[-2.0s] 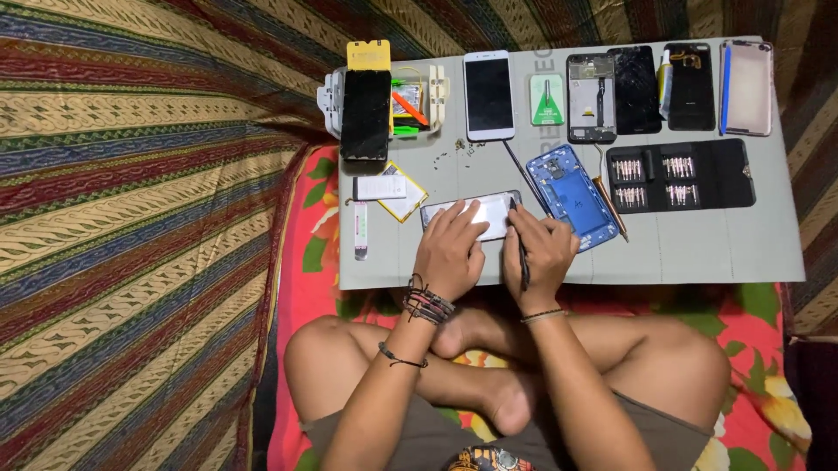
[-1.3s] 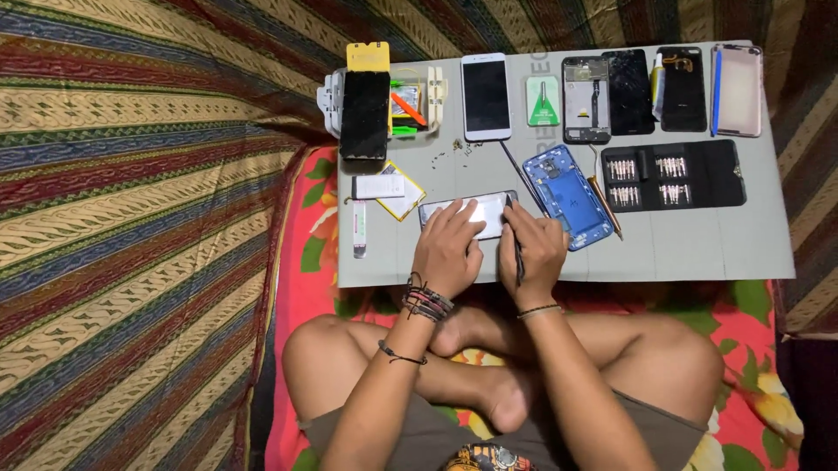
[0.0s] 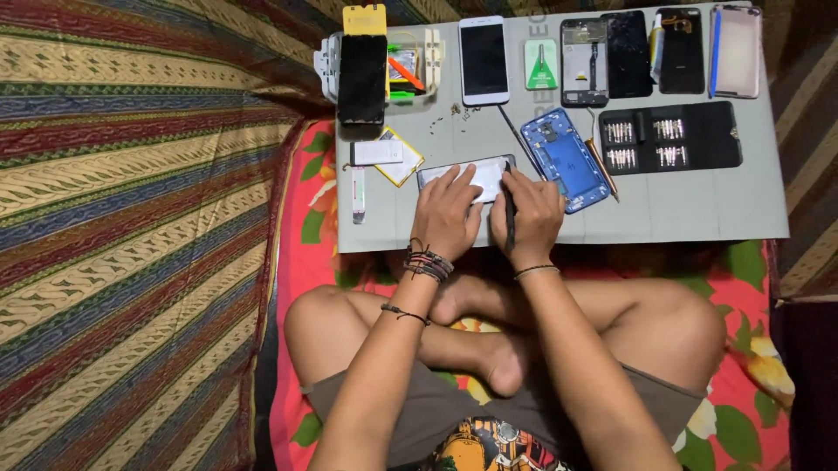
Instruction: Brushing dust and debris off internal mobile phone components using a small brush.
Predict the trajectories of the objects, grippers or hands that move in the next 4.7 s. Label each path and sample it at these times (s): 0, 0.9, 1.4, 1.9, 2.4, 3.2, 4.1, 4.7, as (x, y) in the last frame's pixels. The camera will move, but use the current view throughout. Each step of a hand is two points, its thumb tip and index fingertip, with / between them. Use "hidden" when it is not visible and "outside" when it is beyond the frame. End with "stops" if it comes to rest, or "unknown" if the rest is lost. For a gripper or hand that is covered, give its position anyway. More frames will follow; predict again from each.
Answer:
thin black pointed hand tool: (508, 209) (508, 206) (510, 206) (518, 197) (519, 203) (521, 203) (513, 205) (501, 245)
left hand: (480, 202)/(478, 190) (479, 200)/(477, 191) (481, 199)/(479, 191) (476, 199)/(475, 191) (489, 202)/(488, 181) (496, 201)/(489, 184) (492, 202)/(490, 179) (475, 271)/(480, 238)
right hand: (498, 192)/(502, 175) (502, 189)/(499, 171) (502, 189)/(499, 171) (507, 179)/(499, 169) (511, 179)/(501, 169) (512, 185)/(519, 158) (506, 189)/(508, 173) (488, 237)/(489, 224)

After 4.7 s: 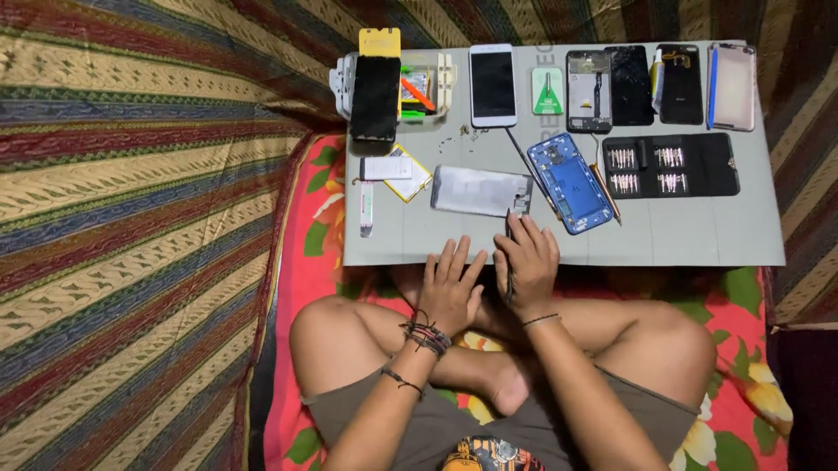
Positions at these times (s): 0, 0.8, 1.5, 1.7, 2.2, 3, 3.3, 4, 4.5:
thin black pointed hand tool: (508, 256) (511, 265) (509, 264) (518, 243) (513, 255) (502, 221) (496, 212) (489, 214) (487, 212)
left hand: (481, 282)/(487, 249) (479, 283)/(483, 248) (476, 283)/(480, 250) (477, 285)/(479, 251) (477, 280)/(472, 245) (478, 233)/(449, 182) (473, 228)/(445, 180) (470, 227)/(443, 185) (467, 229)/(446, 189)
right hand: (495, 248)/(497, 236) (498, 260)/(499, 242) (492, 260)/(489, 237) (496, 241)/(500, 219) (491, 250)/(495, 230) (493, 207)/(481, 200) (484, 199)/(480, 188) (476, 204)/(473, 190) (477, 206)/(469, 193)

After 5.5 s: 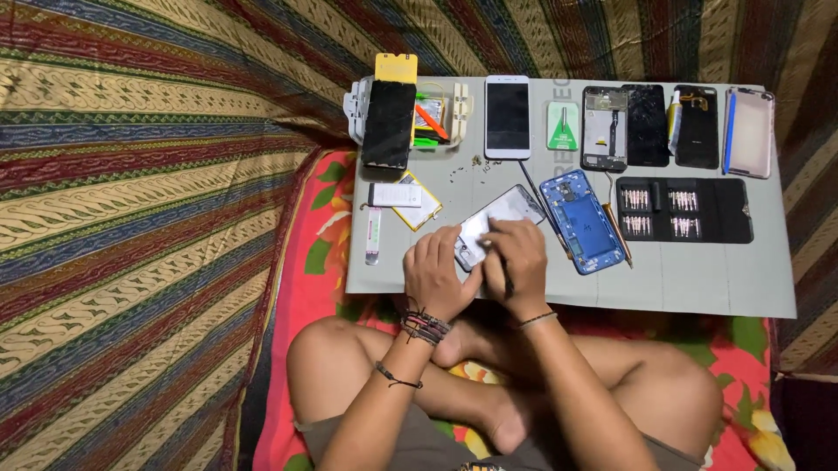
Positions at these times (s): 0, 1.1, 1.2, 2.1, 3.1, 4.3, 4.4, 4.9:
thin black pointed hand tool: (501, 256) (497, 250) (496, 250) (492, 251) (495, 247) (511, 230) stops
right hand: (492, 249)/(479, 239) (488, 242)/(483, 237) (487, 242)/(482, 237) (483, 246)/(479, 245) (487, 243)/(480, 245) (505, 222)/(499, 220) (499, 228)/(495, 226) (501, 228)/(497, 227)

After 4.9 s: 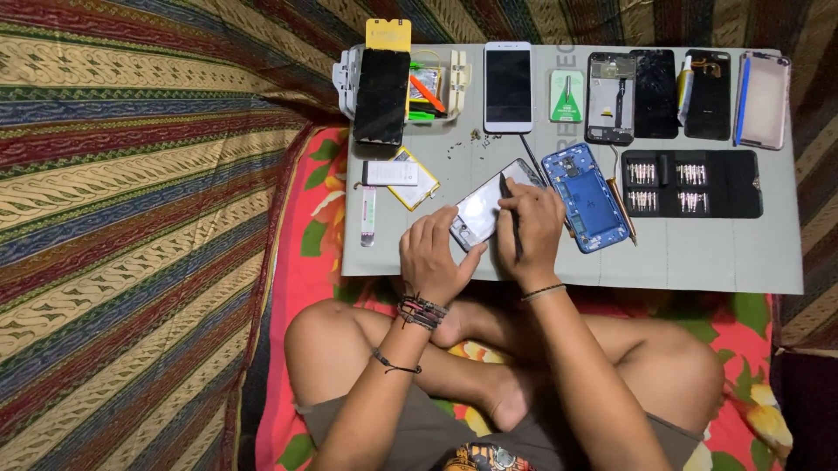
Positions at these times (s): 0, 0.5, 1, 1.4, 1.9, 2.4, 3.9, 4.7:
thin black pointed hand tool: (512, 216) (508, 224) (498, 228) (501, 228) (498, 230) (499, 229) (490, 246) (500, 225)
right hand: (503, 207)/(499, 207) (495, 214)/(495, 212) (488, 219)/(487, 220) (488, 219)/(489, 219) (486, 224)/(484, 224) (485, 223)/(485, 223) (474, 233)/(477, 235) (490, 219)/(486, 219)

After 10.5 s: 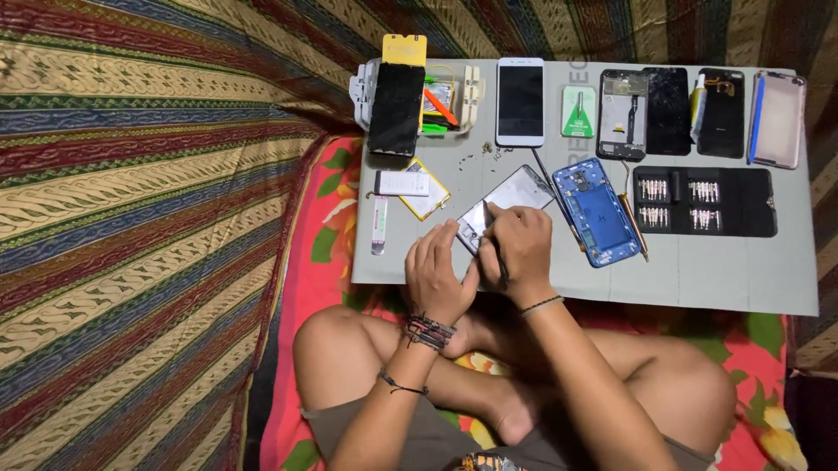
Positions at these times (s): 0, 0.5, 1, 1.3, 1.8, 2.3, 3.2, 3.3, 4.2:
thin black pointed hand tool: (496, 242) (497, 243) (498, 239) (493, 244) (486, 255) stops
right hand: (483, 235)/(487, 236) (483, 238)/(486, 238) (486, 233)/(488, 232) (481, 238)/(484, 238) (471, 252)/(476, 252) (468, 260)/(475, 260) (470, 258)/(473, 257) (471, 256)/(474, 253) (470, 251)/(471, 250)

